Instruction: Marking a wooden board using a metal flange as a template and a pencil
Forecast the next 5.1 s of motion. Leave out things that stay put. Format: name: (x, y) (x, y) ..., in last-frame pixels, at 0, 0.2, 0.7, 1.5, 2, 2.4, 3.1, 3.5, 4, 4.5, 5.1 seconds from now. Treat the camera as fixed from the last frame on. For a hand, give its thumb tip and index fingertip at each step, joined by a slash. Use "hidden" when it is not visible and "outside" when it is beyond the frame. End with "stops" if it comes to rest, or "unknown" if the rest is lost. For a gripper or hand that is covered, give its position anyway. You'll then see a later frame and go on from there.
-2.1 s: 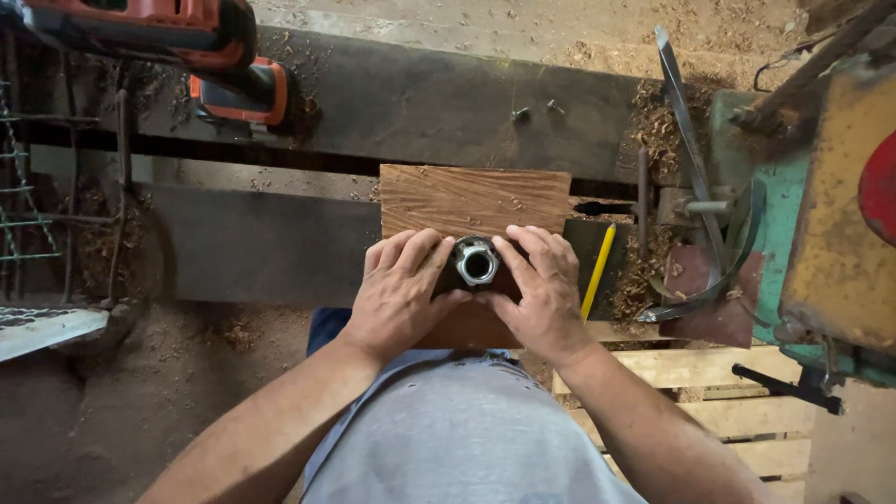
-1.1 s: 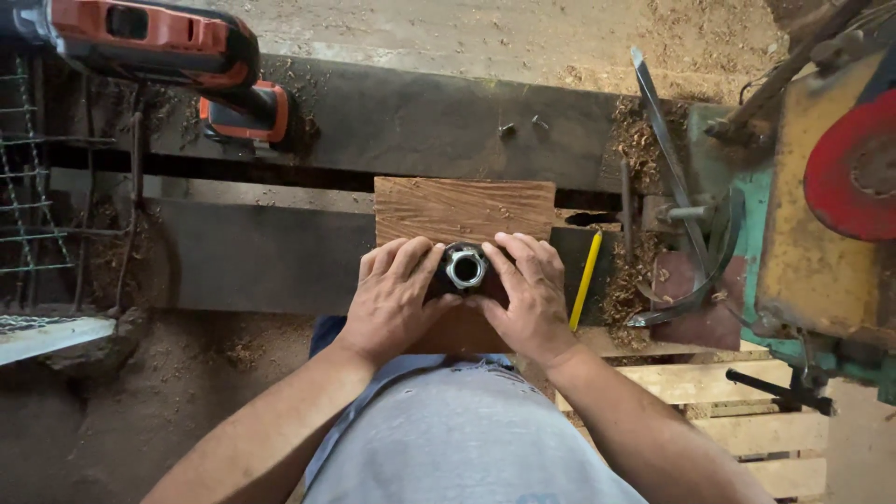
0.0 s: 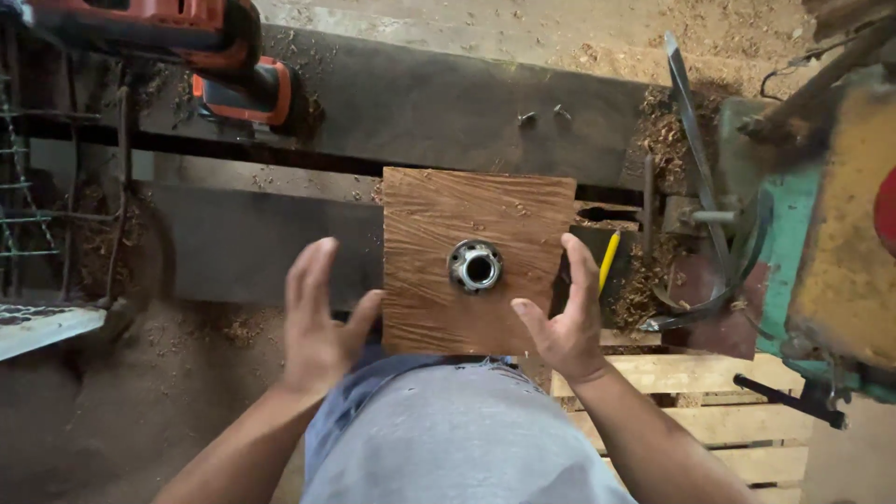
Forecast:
left hand: (379, 297)/(333, 244) (343, 296)/(300, 251) (335, 250)/(320, 216) (346, 248)/(342, 219) stops
right hand: (515, 298)/(569, 241) (536, 291)/(573, 244) (550, 288)/(575, 245) (548, 290)/(568, 244) (547, 288)/(574, 244) (544, 289)/(572, 244) (540, 288)/(563, 245) stops

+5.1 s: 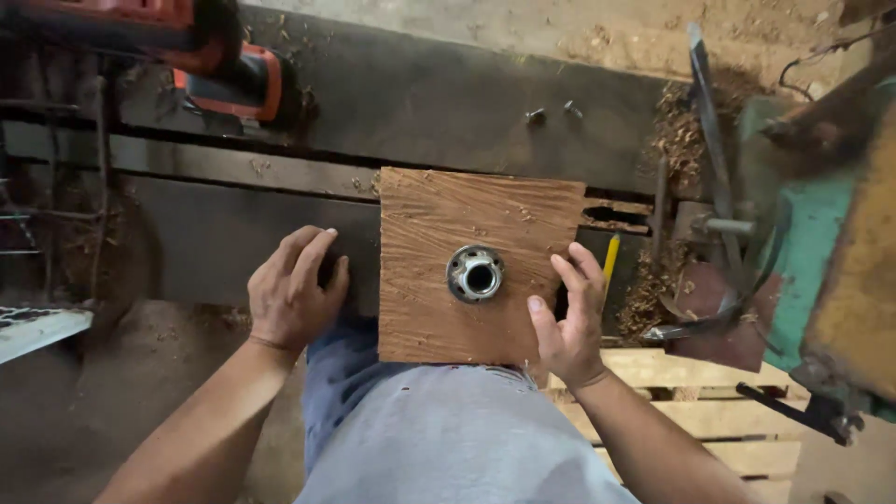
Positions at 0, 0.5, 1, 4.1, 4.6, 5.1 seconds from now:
yellow pencil: (608, 272) (607, 283) (593, 289) (448, 355) (450, 351) (351, 356)
left hand: (343, 256)/(333, 231) (322, 286)/(312, 263) (390, 357)/(391, 331) (453, 375)/(465, 375) (453, 370)/(465, 372) (343, 380)/(343, 390)
right hand: (534, 299)/(556, 260) (578, 309)/(601, 294) (602, 313)/(606, 293) unknown

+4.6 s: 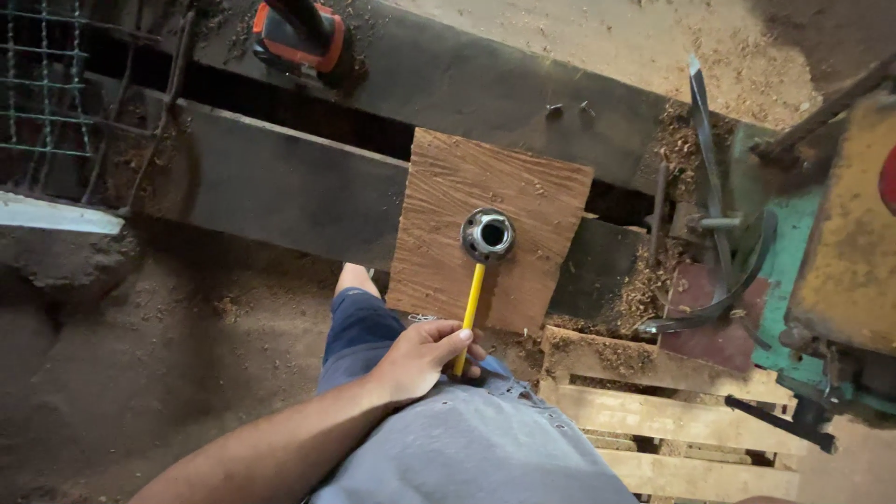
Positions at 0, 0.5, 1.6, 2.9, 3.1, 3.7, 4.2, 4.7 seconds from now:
yellow pencil: (469, 319) (387, 289) (411, 226) (415, 221) (416, 222) (412, 290) (458, 328) (476, 332)
left hand: (470, 337)/(480, 343) (377, 310)/(373, 325) (399, 220)/(391, 234) (405, 216)/(397, 232) (406, 215)/(399, 230) (410, 305)/(419, 314) (459, 338)/(472, 344) (476, 337)/(486, 351)

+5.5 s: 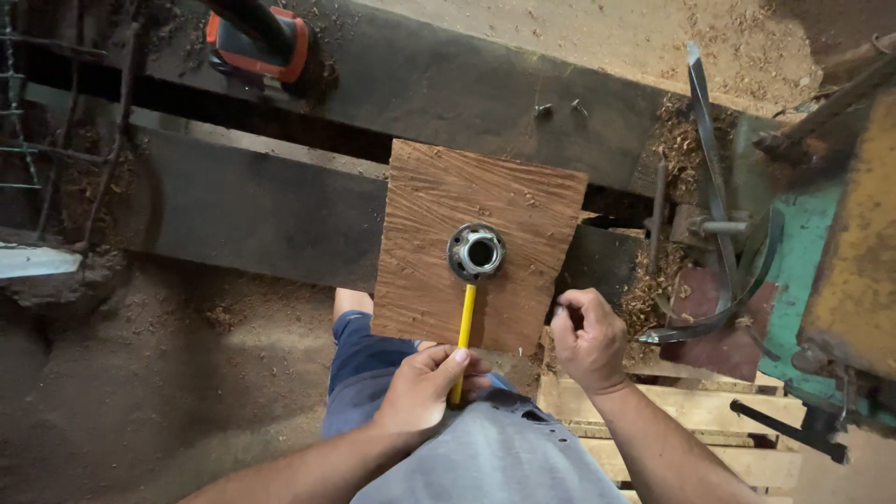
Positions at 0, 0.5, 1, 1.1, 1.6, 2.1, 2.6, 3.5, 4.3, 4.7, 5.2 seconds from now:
yellow pencil: (463, 344) (380, 288) (489, 154) (483, 159) (462, 161) (485, 171) (489, 172) (492, 173) (491, 167) (606, 182) (377, 244)
left hand: (465, 351)/(481, 364) (376, 309)/(379, 315) (475, 121)/(457, 126) (468, 118)/(444, 117) (461, 137)/(453, 134) (491, 146)/(480, 137) (485, 152)/(473, 139) (487, 153)/(472, 133) (485, 142)/(474, 131) (587, 127)/(566, 140) (364, 248)/(353, 262)
right hand: (564, 307)/(564, 301) (564, 308)/(564, 301) (566, 303)/(566, 298) (569, 301)/(567, 297) (573, 300)/(571, 295) (565, 299)/(566, 290) (562, 302)/(563, 290) (464, 278)/(520, 233) (464, 273)/(517, 231) (460, 284)/(511, 233) (464, 289)/(509, 232)

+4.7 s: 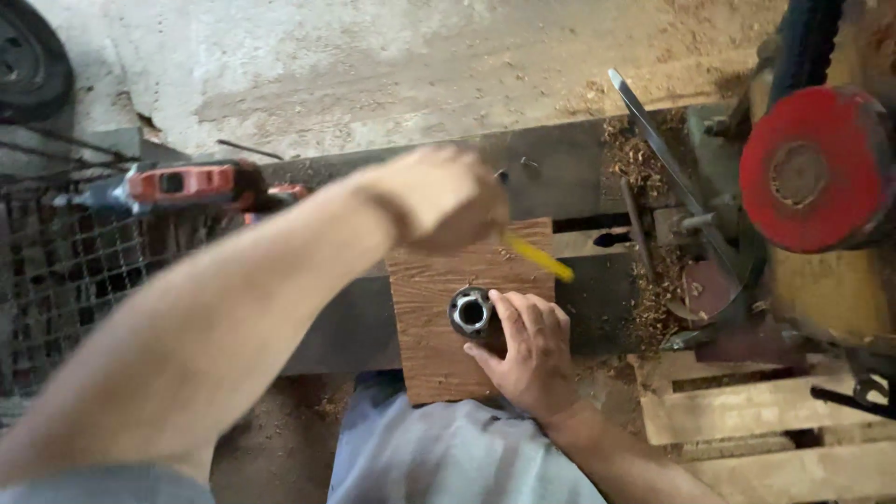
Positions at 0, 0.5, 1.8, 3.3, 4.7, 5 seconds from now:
yellow pencil: (524, 249) (391, 337) (408, 366) (494, 393) (475, 414) (471, 416)
left hand: (487, 218)/(485, 227) (380, 344)/(377, 355) (402, 382)/(415, 387) (497, 401)/(512, 405) (472, 433)/(479, 432) (468, 428)/(476, 426)
right hand: (468, 349)/(494, 296) (473, 352)/(489, 297) (485, 345)/(495, 297) (493, 345)/(494, 302) (520, 417)/(511, 391) (506, 426)/(492, 390)

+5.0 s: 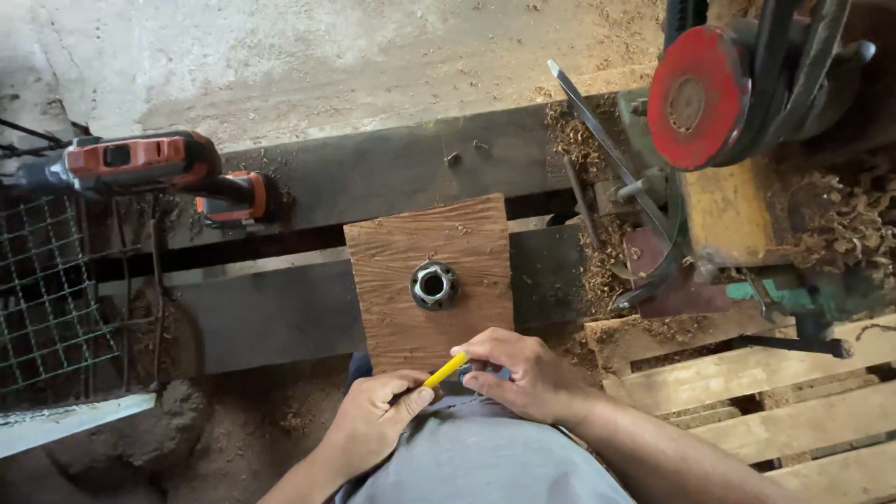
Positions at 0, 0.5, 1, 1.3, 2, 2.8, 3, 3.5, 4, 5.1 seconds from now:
yellow pencil: (434, 379) (467, 332) (435, 278) (442, 345) (386, 359) (346, 278) (338, 249) (313, 219) (412, 347) (418, 346)
square wooden board: (433, 286) (433, 286) (433, 286) (433, 286) (438, 288) (449, 285) (440, 282) (418, 272) stops
round metal flange: (434, 284) (434, 284) (434, 284) (434, 284) (439, 283) (449, 283) (440, 281) (419, 268) stops
left hand: (432, 390)/(440, 389) (464, 347)/(478, 338) (435, 299)/(445, 298) (439, 359)/(451, 366) (388, 374)/(402, 380) (355, 294)/(365, 298) (348, 263)/(358, 272) (319, 244)/(335, 254) (415, 362)/(429, 372) (426, 356)/(438, 357)
right hand: (467, 378)/(452, 348) (470, 355)/(460, 323) (507, 331)/(502, 307) (521, 301)/(518, 273) (491, 234)/(493, 201) (531, 316)/(547, 276) (527, 343)/(537, 302) (499, 353)/(505, 320) stops

